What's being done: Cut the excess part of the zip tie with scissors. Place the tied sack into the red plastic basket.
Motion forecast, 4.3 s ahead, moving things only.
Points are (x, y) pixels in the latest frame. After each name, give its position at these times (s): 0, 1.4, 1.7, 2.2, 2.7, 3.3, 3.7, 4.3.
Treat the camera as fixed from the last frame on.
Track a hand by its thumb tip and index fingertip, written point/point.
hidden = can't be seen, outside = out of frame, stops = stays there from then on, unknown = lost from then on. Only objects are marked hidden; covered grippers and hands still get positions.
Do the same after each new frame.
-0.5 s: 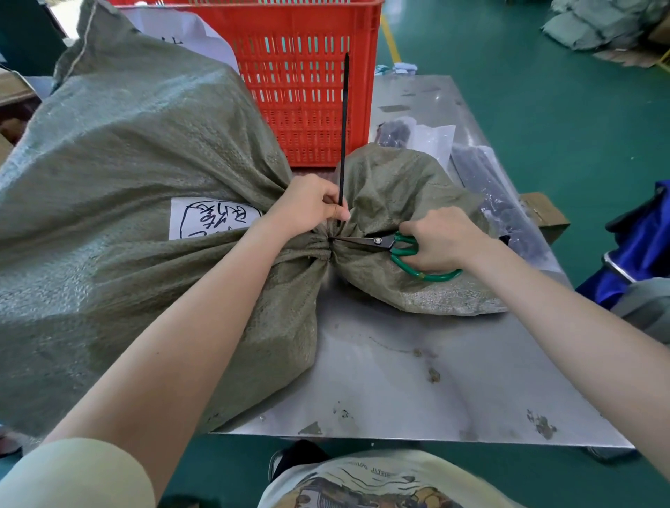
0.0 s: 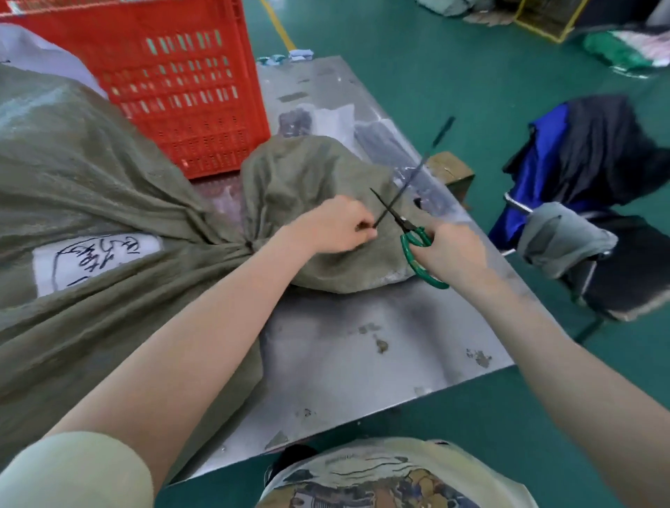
green-handled scissors: (411, 237) (474, 297) (484, 302) (484, 302) (484, 302) hidden hidden hidden
black zip tie tail: (415, 173) (457, 295) (457, 295) (457, 295) hidden hidden hidden hidden
grey-green woven sack: (131, 257) (131, 257) (131, 257) (66, 249) (92, 255) (110, 191) (102, 202) (4, 152)
left hand: (374, 226)/(359, 233) (420, 265)/(435, 265) (387, 208)/(397, 219) (226, 221)/(223, 215) (127, 116)/(113, 130) outside (10, 81)/outside outside
right hand: (410, 241)/(435, 253) (474, 294)/(491, 306) (387, 277)/(389, 286) (221, 240)/(233, 264) (166, 127)/(178, 134) outside/(78, 6) outside outside

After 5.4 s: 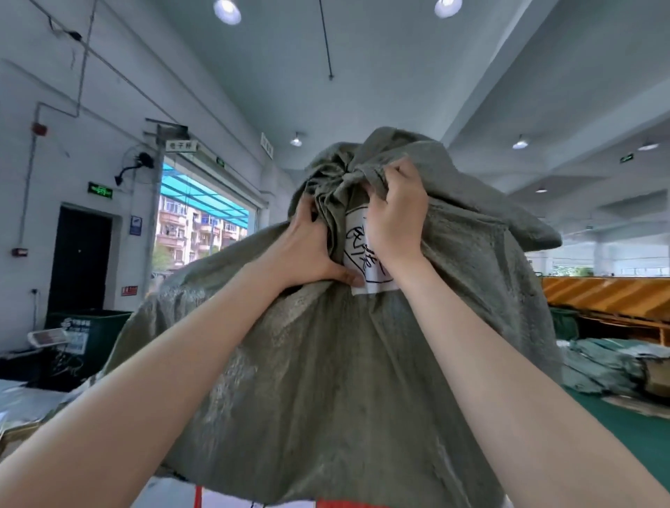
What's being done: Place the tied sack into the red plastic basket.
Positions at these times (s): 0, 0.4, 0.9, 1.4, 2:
grey-green woven sack: (340, 330) (335, 307) (343, 344) (333, 385) (346, 405)
left hand: (366, 281)/(352, 196) (357, 273)/(327, 203) (356, 331)/(332, 277) (341, 378)/(321, 335) (338, 385)/(321, 369)
right hand: (379, 190)/(369, 195) (366, 213)/(356, 209) (368, 285)/(362, 282) (345, 331)/(345, 326) (341, 390)/(345, 384)

